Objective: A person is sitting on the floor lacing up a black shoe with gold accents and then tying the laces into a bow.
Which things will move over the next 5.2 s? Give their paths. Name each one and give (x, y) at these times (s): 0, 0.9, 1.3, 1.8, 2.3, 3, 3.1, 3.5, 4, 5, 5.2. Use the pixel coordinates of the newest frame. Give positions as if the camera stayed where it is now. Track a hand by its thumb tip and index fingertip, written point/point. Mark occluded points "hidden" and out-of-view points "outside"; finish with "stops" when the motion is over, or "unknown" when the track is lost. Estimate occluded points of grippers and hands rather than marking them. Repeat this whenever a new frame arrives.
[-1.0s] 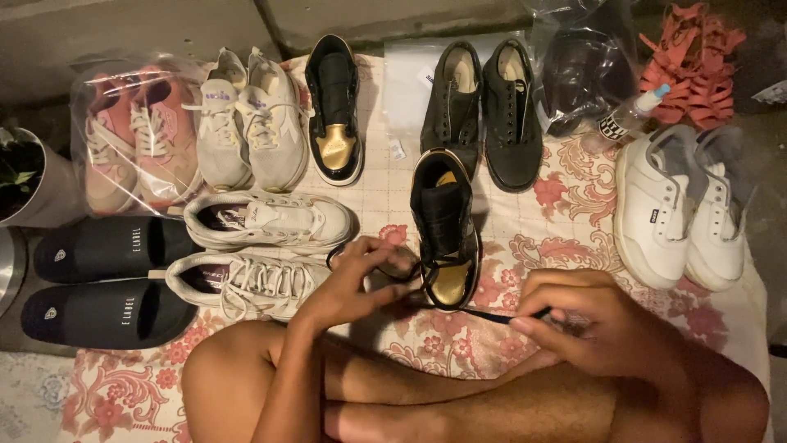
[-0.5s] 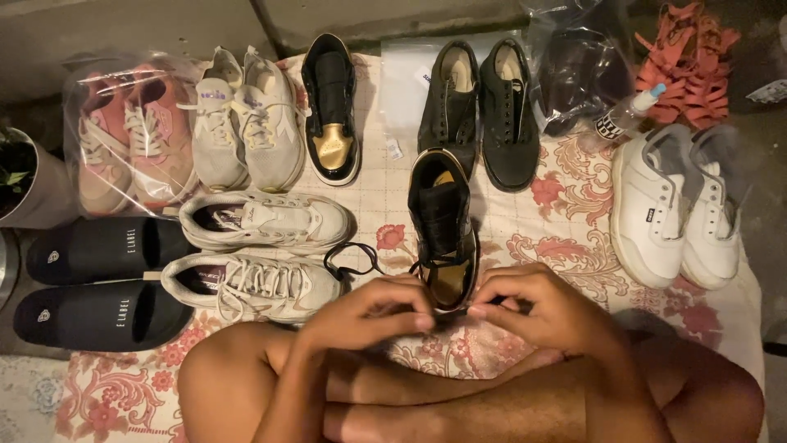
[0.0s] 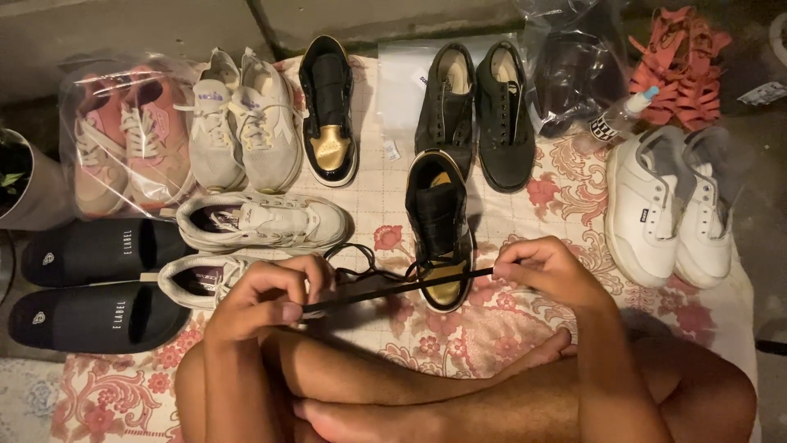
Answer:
black shoelace: (393, 290) (380, 279) (361, 276) (358, 279) (370, 280) (370, 282) (371, 282) (371, 285) (371, 282) (367, 287) (364, 289)
left hand: (306, 317)/(296, 327) (455, 297)/(455, 303) (429, 276)/(431, 290) (436, 254)/(446, 255) (448, 255)/(454, 248) (453, 260)/(459, 251) (452, 261)/(459, 250) (452, 258)/(458, 250) (455, 264)/(458, 253) (441, 267)/(441, 255) (431, 268)/(429, 252)
right hand: (498, 272)/(499, 282) (468, 293)/(465, 288) (456, 277)/(450, 252) (475, 254)/(473, 246) (474, 244)/(480, 237) (472, 248)/(477, 247) (472, 247)/(477, 246) (473, 246)/(478, 243) (461, 249)/(471, 243) stops

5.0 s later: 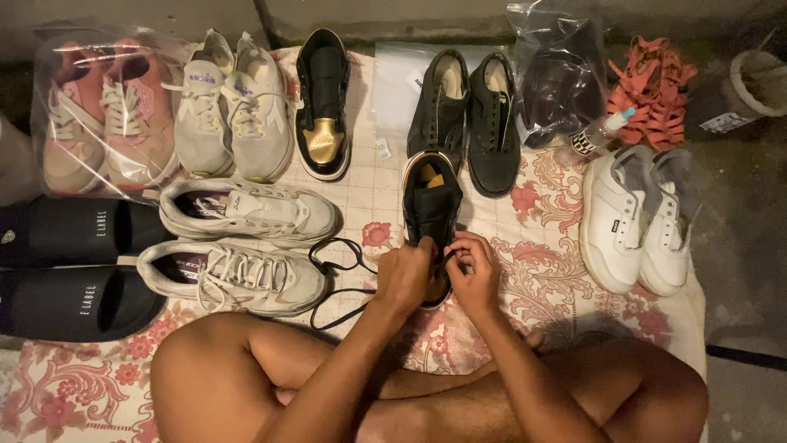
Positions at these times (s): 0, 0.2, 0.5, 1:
black shoelace: (352, 285) (349, 288) (343, 273) (387, 263)
left hand: (426, 269)/(427, 257) (417, 269)/(415, 254) (405, 272)/(399, 252) (353, 264)/(352, 253)

